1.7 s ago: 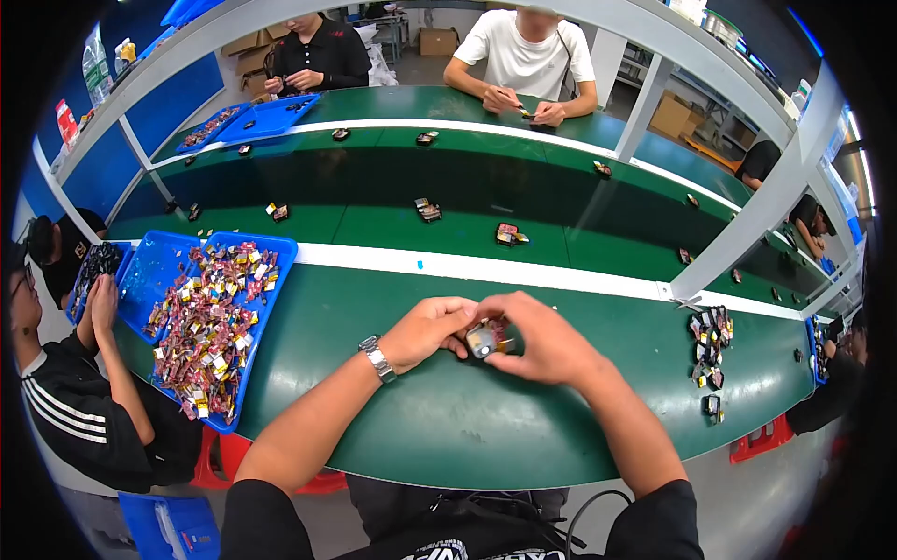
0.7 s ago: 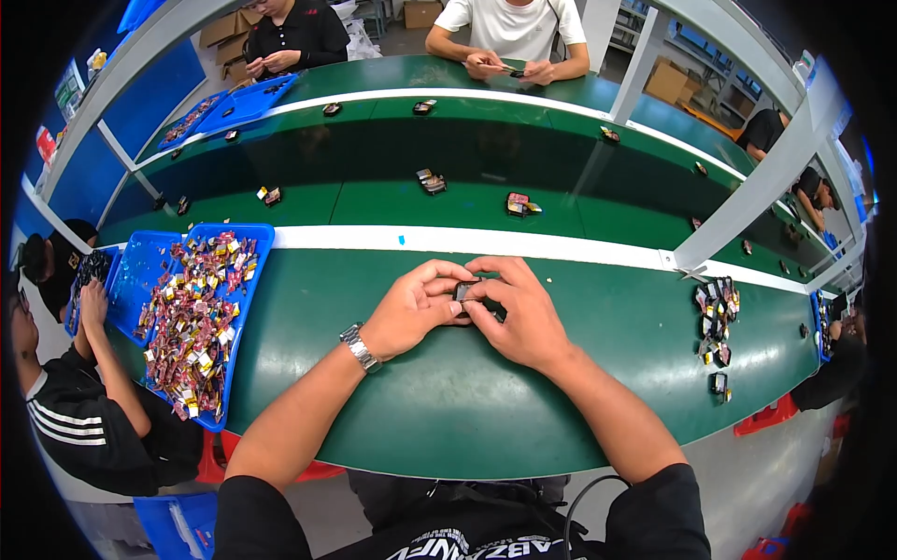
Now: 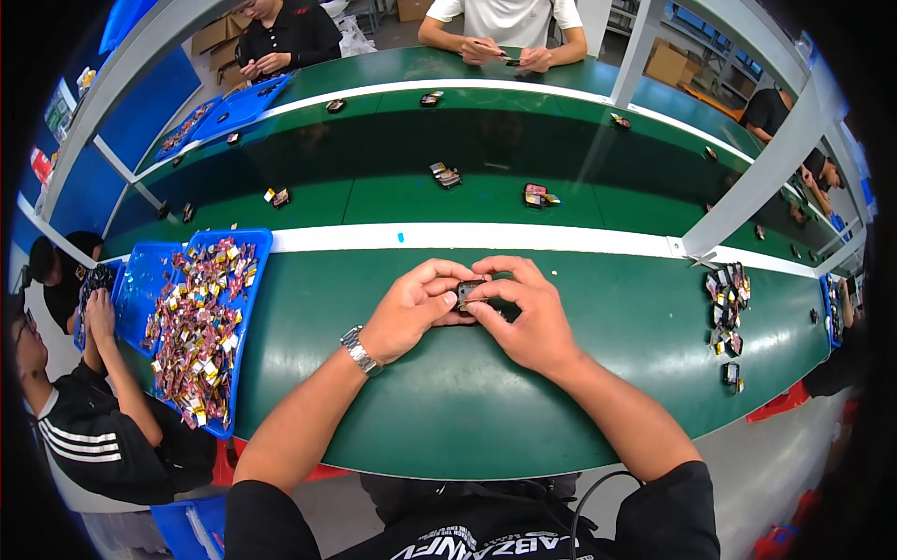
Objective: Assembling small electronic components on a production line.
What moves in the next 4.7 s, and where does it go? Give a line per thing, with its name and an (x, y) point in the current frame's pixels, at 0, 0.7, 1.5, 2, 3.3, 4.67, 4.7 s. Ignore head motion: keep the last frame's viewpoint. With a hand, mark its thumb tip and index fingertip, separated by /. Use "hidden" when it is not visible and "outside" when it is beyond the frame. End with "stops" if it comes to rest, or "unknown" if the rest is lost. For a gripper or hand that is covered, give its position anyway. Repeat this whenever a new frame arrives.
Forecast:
small black electronic module with battery: (471, 295) (477, 296) (447, 290) (455, 283) (443, 285) (454, 207) (462, 197)
left hand: (458, 298)/(468, 275) (456, 295)/(464, 278) (453, 294)/(458, 275) (448, 286)/(455, 265) (446, 283)/(451, 265) (415, 258)/(409, 223) (414, 256)/(408, 223)
right hand: (475, 309)/(474, 299) (469, 313)/(462, 297) (469, 310)/(460, 292) (474, 291)/(473, 282) (463, 295)/(464, 284) (451, 219)/(456, 202) (456, 206)/(461, 190)

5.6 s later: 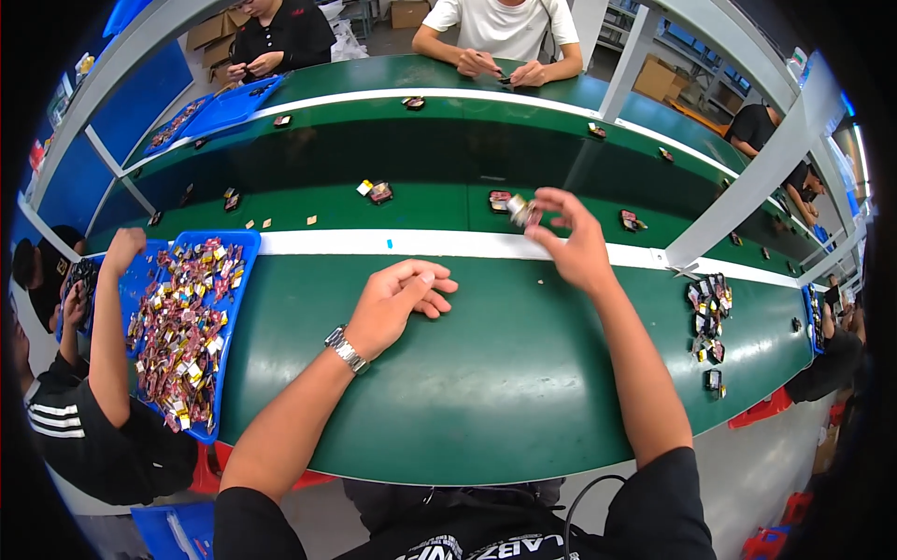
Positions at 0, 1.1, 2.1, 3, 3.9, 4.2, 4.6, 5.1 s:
small black electronic module with battery: (523, 211) (461, 303) (467, 302) (468, 297) (452, 295) (443, 300) (441, 305) (383, 285)
left hand: (428, 274)/(445, 277) (450, 315)/(464, 284) (442, 304)/(458, 286) (433, 302)/(446, 283) (425, 301)/(438, 278) (429, 304)/(442, 282) (427, 305)/(439, 281) (389, 273)/(393, 257)
right hand: (529, 232)/(539, 196) (465, 313)/(465, 310) (460, 319)/(458, 305) (453, 320)/(444, 302) (448, 313)/(448, 298) (448, 312)/(446, 299) (450, 312)/(447, 298) (459, 272)/(458, 247)

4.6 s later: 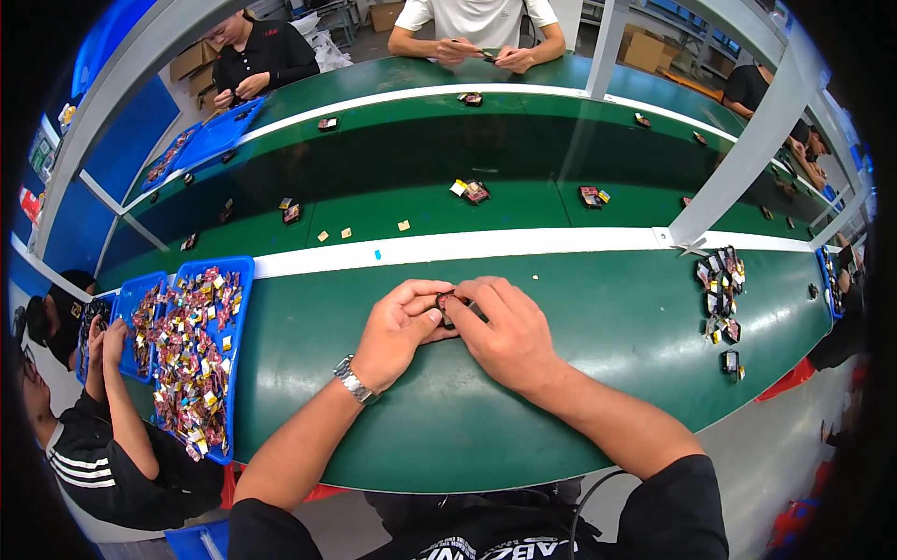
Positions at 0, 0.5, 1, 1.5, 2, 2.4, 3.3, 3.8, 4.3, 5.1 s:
small black electronic module with battery: (448, 308) (383, 295) (440, 219) (538, 196) stops
small black electronic module with battery: (472, 192) (472, 192) (512, 193) (484, 291) (407, 306) (405, 305) (416, 313) (416, 314) (421, 316) (406, 314)
left hand: (436, 310)/(446, 285) (394, 281)/(397, 265) (435, 209)/(436, 198) (467, 227)/(479, 238) (406, 291)/(421, 274) (409, 300)/(418, 282) (409, 310)/(424, 288) (415, 320)/(421, 292) (409, 317)/(419, 294) (403, 314)/(411, 294)
right hand: (460, 315)/(455, 301) (464, 274)/(461, 249) (514, 209)/(528, 177) (501, 302)/(486, 239) (439, 310)/(425, 278) (441, 308)/(430, 294) (441, 325)/(435, 319) (434, 317)/(432, 308) (431, 325)/(426, 316) (425, 334)/(409, 318)

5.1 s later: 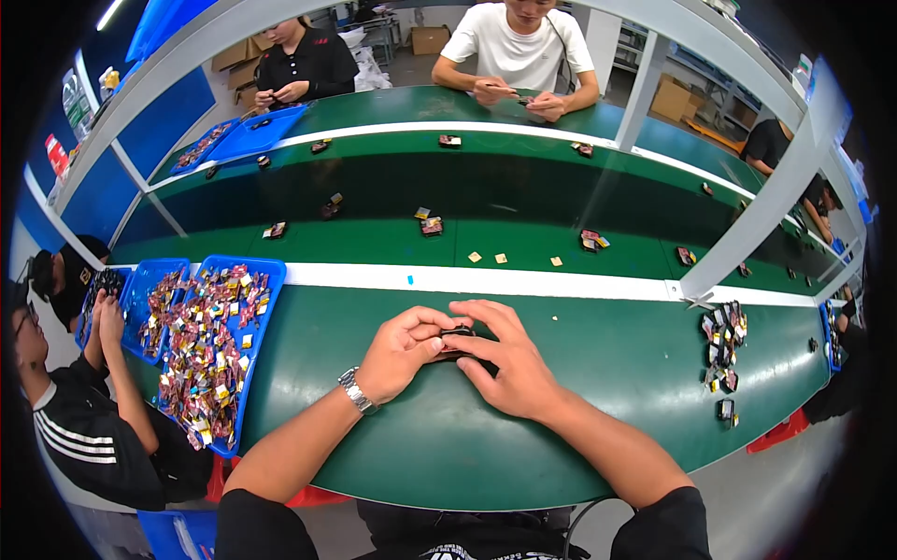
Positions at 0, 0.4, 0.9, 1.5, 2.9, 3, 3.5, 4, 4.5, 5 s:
small black electronic module with battery: (455, 340) (460, 342) (452, 332) (453, 336) (552, 237) (546, 235) (605, 243) stops
small black electronic module with battery: (429, 223) (429, 223) (429, 223) (429, 223) (429, 223) (429, 223) (454, 267) (443, 361) (454, 351) (450, 350)
left hand: (442, 341)/(451, 323) (448, 344)/(454, 328) (448, 334)/(456, 313) (449, 337)/(460, 318) (450, 329)/(459, 296) (449, 328)/(460, 300) (434, 303)/(462, 309) (449, 332)/(473, 340) (454, 343)/(469, 329) (455, 359)/(473, 330)
right hand: (463, 362)/(451, 345) (465, 357)/(456, 342) (475, 341)/(465, 334) (472, 341)/(464, 329) (542, 244)/(551, 229) (536, 237)/(551, 217) (501, 279)/(512, 248) (485, 366)/(463, 329) (490, 361)/(478, 349) (471, 363)/(471, 352)

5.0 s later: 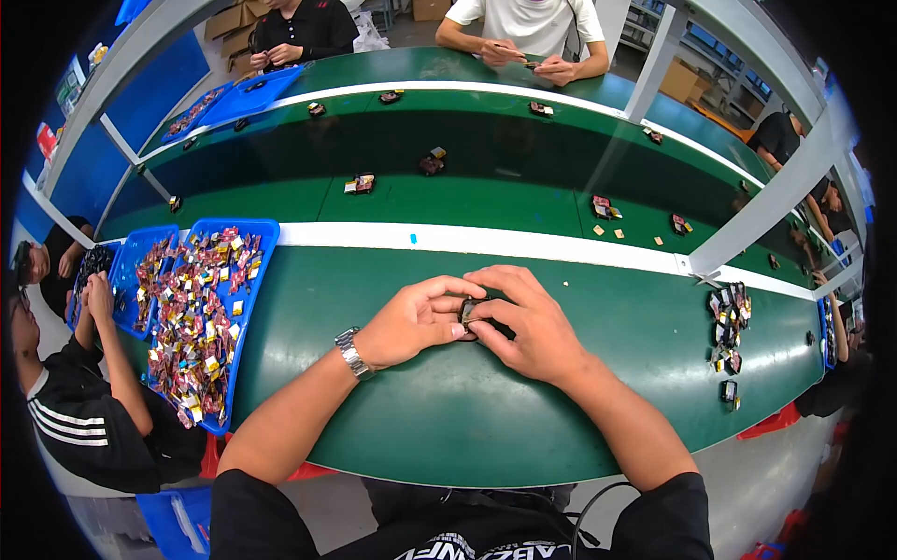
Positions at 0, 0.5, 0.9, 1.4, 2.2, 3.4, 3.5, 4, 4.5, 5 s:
small black electronic module with battery: (471, 314) (474, 317) (475, 312) (478, 309) (487, 304) (490, 303) (490, 302) (494, 303) (484, 274) (547, 250)
left hand: (462, 324)/(481, 294) (457, 321)/(477, 293) (454, 320)/(471, 293) (451, 309)/(466, 288) (453, 305)/(464, 290) (456, 303)/(468, 284) (456, 303)/(469, 283) (463, 308)/(473, 287) (455, 289)/(462, 264) (460, 297)/(472, 278)
right hand: (479, 329)/(480, 317) (476, 337)/(479, 325) (473, 338)/(472, 324) (472, 325)/(470, 314) (472, 325)/(463, 308) (483, 317)/(477, 300) (481, 317)/(477, 300) (481, 309)/(488, 311) (467, 299)/(470, 273) (544, 194)/(568, 170)

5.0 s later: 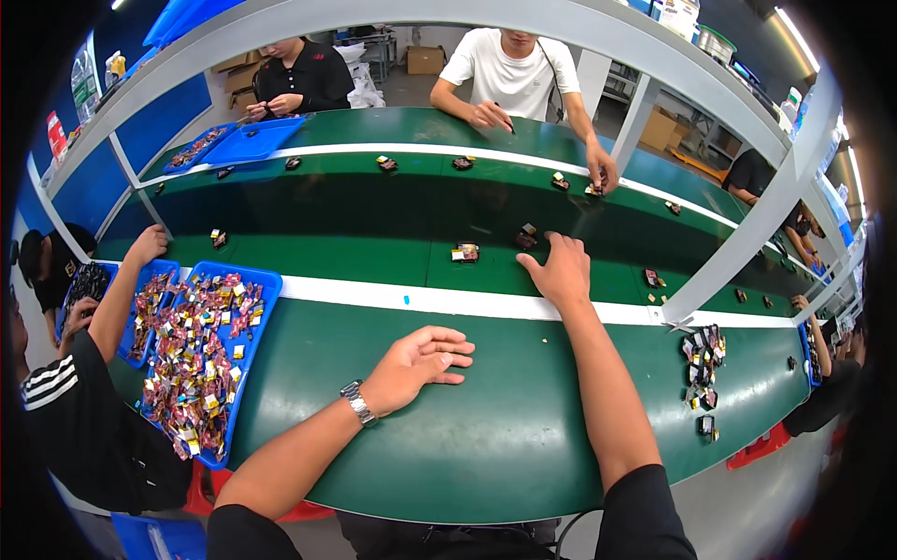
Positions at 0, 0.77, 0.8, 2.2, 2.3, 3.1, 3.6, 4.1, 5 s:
small black electronic module with battery: (531, 315) (609, 281) stops
small black electronic module with battery: (527, 237) (471, 344) (468, 345) (452, 366) (453, 369) (468, 364) (469, 366) (474, 367) (479, 358)
right hand: (526, 259)/(549, 235) (467, 353)/(482, 308) (465, 354)/(479, 309) (467, 375)/(460, 363) (468, 375)/(462, 365) (460, 378)/(456, 370) (458, 376)/(455, 367) (457, 371)/(450, 362) (458, 368)/(451, 358)

